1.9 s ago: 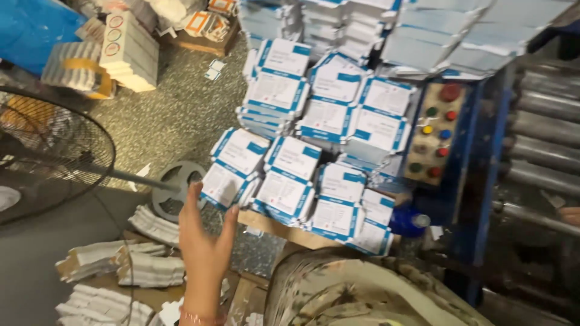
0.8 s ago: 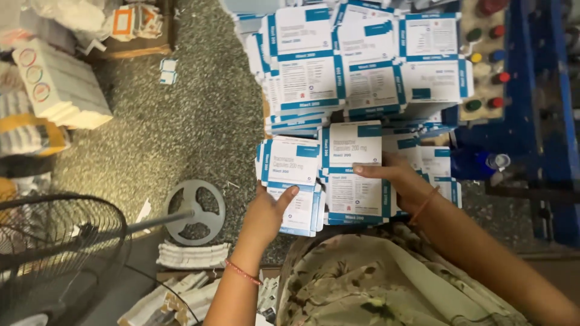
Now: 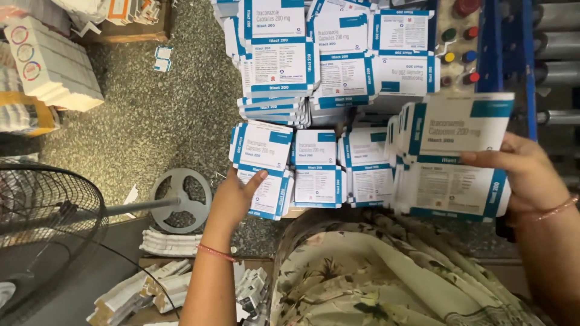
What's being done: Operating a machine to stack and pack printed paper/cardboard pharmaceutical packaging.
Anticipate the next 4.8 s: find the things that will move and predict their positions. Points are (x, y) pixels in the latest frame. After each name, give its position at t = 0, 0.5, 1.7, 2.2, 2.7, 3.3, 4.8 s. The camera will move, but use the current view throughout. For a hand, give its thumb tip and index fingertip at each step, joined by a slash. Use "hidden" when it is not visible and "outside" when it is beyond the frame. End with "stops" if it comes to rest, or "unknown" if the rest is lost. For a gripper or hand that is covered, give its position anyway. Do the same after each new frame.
small bundle of blue-and-white flat cartons: (453, 158) (394, 161) (395, 161) (392, 171) (397, 167) (392, 164) (398, 165)
left hand: (265, 173)/(245, 163) (264, 177)/(242, 171) (393, 230)/(378, 239) (403, 231)/(395, 212) (378, 184)/(365, 179) (360, 114)/(370, 135) (365, 209)/(367, 197)
right hand: (461, 157)/(456, 143) (401, 151)/(391, 153) (399, 118)/(397, 113) (379, 140)/(376, 128) (404, 119)/(399, 109) (416, 109)/(389, 123) (412, 200)/(406, 163)

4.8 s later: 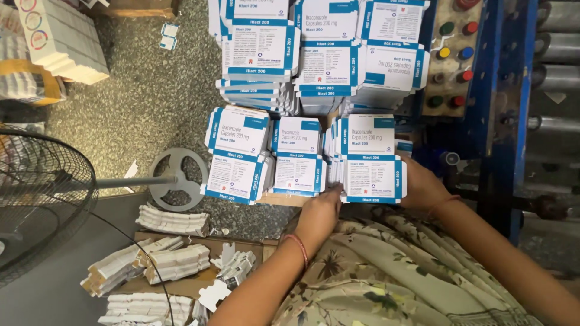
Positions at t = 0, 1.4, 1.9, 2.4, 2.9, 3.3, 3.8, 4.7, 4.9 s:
small bundle of blue-and-white flat cartons: (372, 158) (369, 187) stops
thick bundle of blue-and-white flat cartons: hidden outside outside outside outside outside outside (386, 152) (392, 149)
left hand: (337, 200)/(340, 188) (285, 76)/(288, 57) outside outside outside outside outside (350, 192)/(386, 110) (367, 189)/(404, 98)
right hand: (381, 194)/(379, 157) (403, 165)/(416, 111) (438, 191)/(466, 140) (402, 101)/(409, 68) outside outside (415, 11)/(434, 25) (420, 152)/(419, 110) (406, 154)/(397, 110)

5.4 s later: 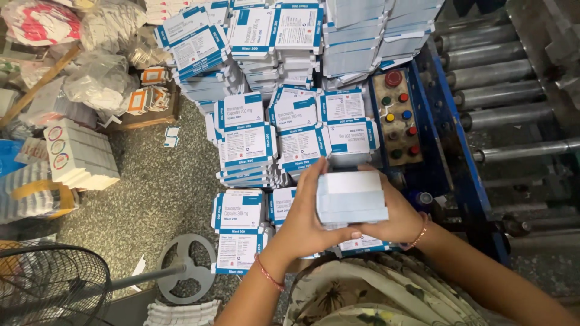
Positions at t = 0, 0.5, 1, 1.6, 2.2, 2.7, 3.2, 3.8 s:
thick bundle of blue-and-white flat cartons: (351, 197) (361, 201) (367, 207) (376, 205) (365, 212) (354, 207) (363, 208) (358, 209)
left hand: (358, 235)/(323, 159) (369, 244)/(320, 169) (366, 239)/(325, 165) (381, 235)/(363, 174) (334, 271)/(355, 274) (357, 239)/(316, 160) (375, 245)/(347, 183) (376, 240)/(340, 186)
right hand: (353, 231)/(360, 171) (371, 242)/(379, 163) (376, 244)/(391, 152) (368, 236)/(368, 176) (434, 188)/(401, 151) (375, 234)/(381, 177) (382, 239)/(381, 182) (369, 235)/(378, 173)

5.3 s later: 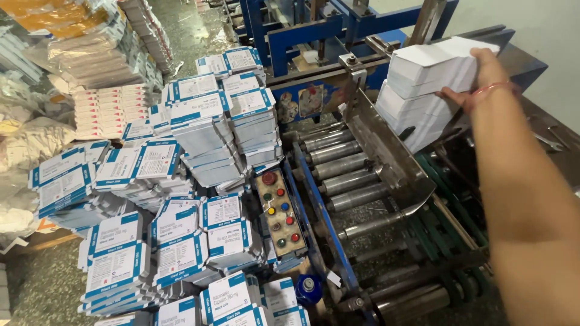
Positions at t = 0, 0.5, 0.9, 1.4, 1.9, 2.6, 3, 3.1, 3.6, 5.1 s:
thick bundle of blue-and-white flat cartons: (440, 65) (443, 66) (443, 66) (445, 63) (444, 66) (447, 63) (454, 59) (455, 59) (455, 55) (318, 143)
right hand: (477, 47)/(476, 64) (441, 107)/(445, 113) (433, 111)/(430, 105) (469, 93)/(470, 76) (470, 96)/(471, 82) (473, 84)/(481, 73) (476, 84)/(483, 61) (477, 83)/(484, 58) (471, 81)/(478, 60) (415, 247)/(418, 243)

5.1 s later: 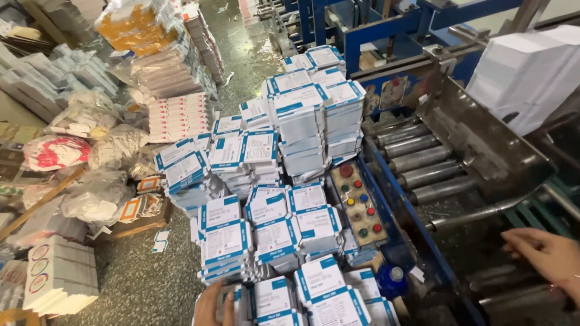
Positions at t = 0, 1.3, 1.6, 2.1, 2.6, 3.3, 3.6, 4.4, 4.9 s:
right hand: (511, 236)/(511, 233) (493, 238)/(507, 236) (494, 203)/(517, 208) (490, 234)/(504, 234) (493, 228)/(506, 229) (495, 238)/(508, 235) stops

